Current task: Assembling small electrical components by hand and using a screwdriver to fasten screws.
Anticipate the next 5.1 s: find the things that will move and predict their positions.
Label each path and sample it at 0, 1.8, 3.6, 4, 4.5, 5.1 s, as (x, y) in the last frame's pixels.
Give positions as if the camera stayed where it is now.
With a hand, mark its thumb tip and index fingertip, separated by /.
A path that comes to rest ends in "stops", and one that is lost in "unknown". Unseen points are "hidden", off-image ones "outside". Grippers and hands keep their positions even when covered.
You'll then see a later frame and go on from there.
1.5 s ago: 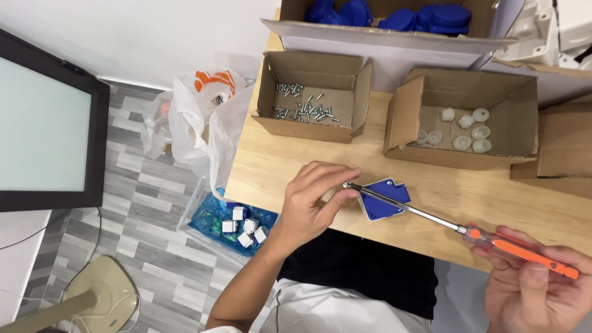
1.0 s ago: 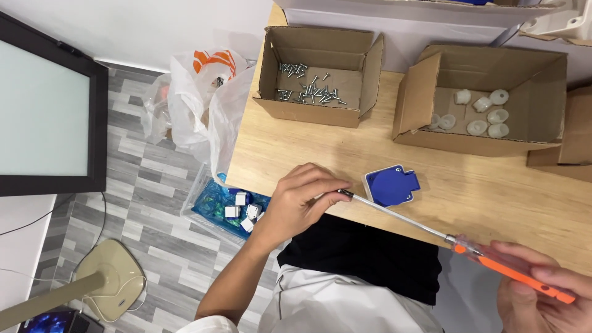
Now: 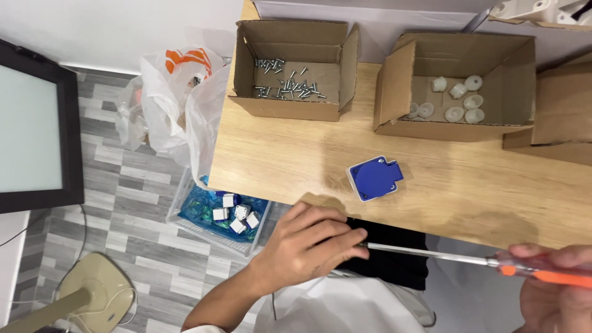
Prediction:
orange-handled screwdriver: (496, 264) (490, 261) (482, 246) (486, 243) (484, 244) (479, 243)
blue-lidded white socket box: (375, 179) (383, 200) stops
left hand: (368, 252)/(362, 232) (412, 225)/(394, 204) (411, 221)/(395, 202) (409, 215)/(402, 198) (412, 221)/(395, 201) (411, 221)/(395, 201)
right hand: (581, 286)/(557, 261) outside/(567, 268) (520, 312)/(577, 256) (576, 317)/(590, 263) (551, 266)/outside outside/(567, 281)

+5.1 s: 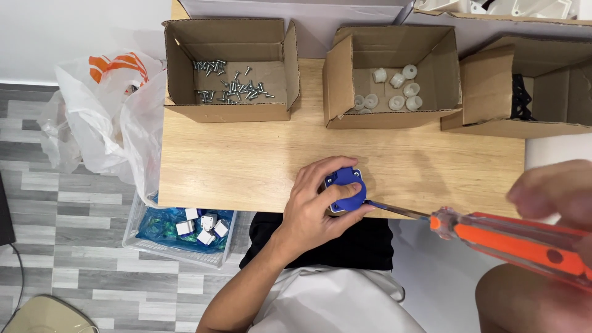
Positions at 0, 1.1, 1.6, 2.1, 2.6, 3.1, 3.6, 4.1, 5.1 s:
orange-handled screwdriver: (435, 221) (444, 222) (435, 216) (436, 218) (433, 218) (432, 219) (425, 218) (425, 216) (412, 217)
right hand: (542, 283)/(509, 244) (554, 266)/(513, 200) (527, 265)/(551, 234) (473, 259)/(544, 216) (507, 265)/(508, 210) (549, 262)/(510, 195) (489, 297)/(505, 255) (463, 279)/(519, 231) (512, 241)/(435, 207)

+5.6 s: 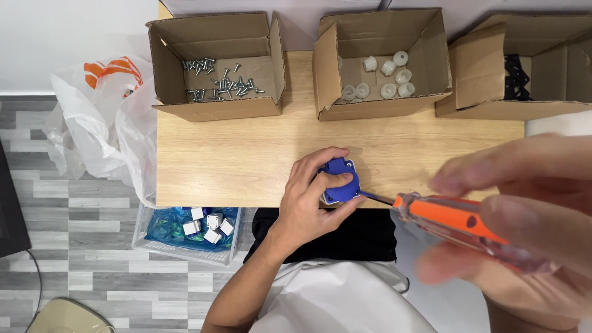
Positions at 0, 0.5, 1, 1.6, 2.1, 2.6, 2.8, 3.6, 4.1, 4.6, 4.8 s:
orange-handled screwdriver: (399, 205) (402, 213) (412, 197) (453, 226) (470, 237) (464, 220) (460, 209) (535, 167) (453, 210) (445, 181) (443, 147)
small silver screw: (359, 192) (361, 194) (364, 187) (383, 197) (391, 201) (386, 190) (382, 184) hidden hidden hidden (373, 176)
left hand: (365, 196)/(345, 181) (366, 196)/(347, 182) (372, 192)/(349, 178) (369, 184)/(352, 168) (365, 189)/(354, 171) (358, 179)/(349, 174) (363, 189)/(351, 176) (365, 204)/(354, 186) (354, 228)/(362, 212) (298, 191)/(287, 158) (226, 114)/(200, 90)
right hand: (427, 247)/(466, 193) (432, 279)/(456, 205) (428, 225)/(438, 182) unknown

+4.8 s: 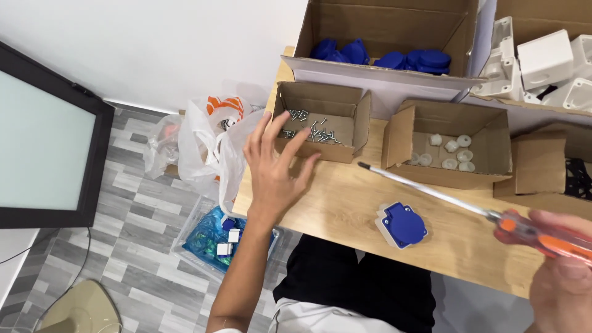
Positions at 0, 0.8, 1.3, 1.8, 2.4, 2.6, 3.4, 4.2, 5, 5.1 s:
orange-handled screwdriver: (496, 217) (368, 122) (419, 152) (454, 253) (449, 278) (450, 282) (469, 313) (539, 326) (474, 242) (474, 249)
small silver screw: (426, 232) (426, 232) (426, 232) (426, 232) (426, 232) (426, 232) (426, 232) (417, 219) hidden hidden
small silver screw: hidden (313, 114) (326, 120) (341, 200) (338, 224) (340, 227) hidden (402, 256) (412, 216) (411, 224)
left hand: (318, 151)/(309, 130) (305, 148)/(307, 146) (305, 159)/(297, 146) (342, 209)/(344, 191) (344, 224)/(343, 217) (344, 227)/(344, 220) (354, 260)/(358, 261) (414, 239)/(417, 205) (420, 236)/(414, 204) (421, 235)/(416, 202)
right hand: (566, 255)/(535, 212) (390, 135)/(416, 125) (465, 174)/(499, 171) (505, 281)/(529, 274) (506, 309)/(526, 301) (509, 313)/(529, 304) outside/(543, 321) outside (567, 290)/(564, 243) (559, 300)/(549, 258)

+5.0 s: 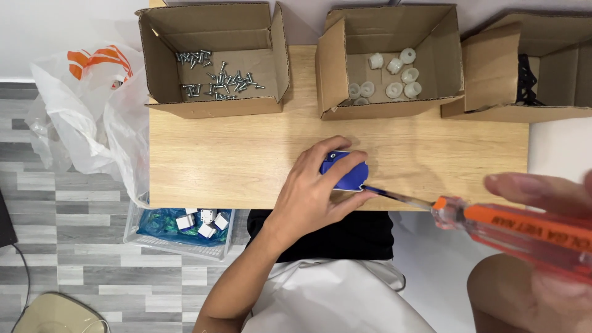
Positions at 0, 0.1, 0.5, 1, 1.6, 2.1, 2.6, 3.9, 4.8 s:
orange-handled screwdriver: (437, 208) (434, 204) (433, 198) (429, 201) (424, 201) (426, 198) (419, 202) (423, 191) (419, 193)
small silver screw: (361, 187) (362, 187) (362, 188) (362, 189) (364, 187) (366, 187) (367, 188) (369, 187) (372, 191)
right hand: (553, 263)/(543, 194) (529, 252)/(517, 204) (548, 259)/(554, 171) (499, 234)/(511, 182) (501, 247)/(492, 184) (494, 244)/(469, 169) (449, 239)/(495, 223) (455, 215)/(511, 167) (476, 216)/(499, 157)

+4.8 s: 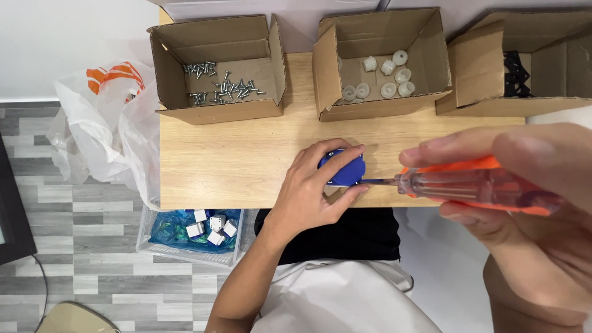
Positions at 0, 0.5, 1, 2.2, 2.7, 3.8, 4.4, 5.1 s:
orange-handled screwdriver: (401, 182) (401, 181) (399, 185) (407, 184) (404, 195) (441, 234) (410, 251) (416, 228)
blue-lidded white socket box: (342, 168) (342, 168) (341, 169) (342, 168) (341, 169) (345, 182) stops
small silver screw: (359, 182) (359, 183) (359, 184) (362, 184) (365, 198) (392, 271) (377, 284) (363, 268)
left hand: (366, 186)/(361, 150) (366, 187)/(361, 151) (366, 187)/(360, 150) (368, 187)/(361, 150) (368, 190)/(361, 150) (370, 202)/(364, 160) (367, 201)/(363, 161) (372, 203)/(356, 161)
right hand: (455, 201)/(469, 144) (418, 197)/(439, 161) (420, 209)/(488, 146) (405, 198)/(465, 124) (403, 216)/(458, 151) (402, 199)/(492, 159) (390, 222)/(451, 189) (406, 189)/(527, 138)

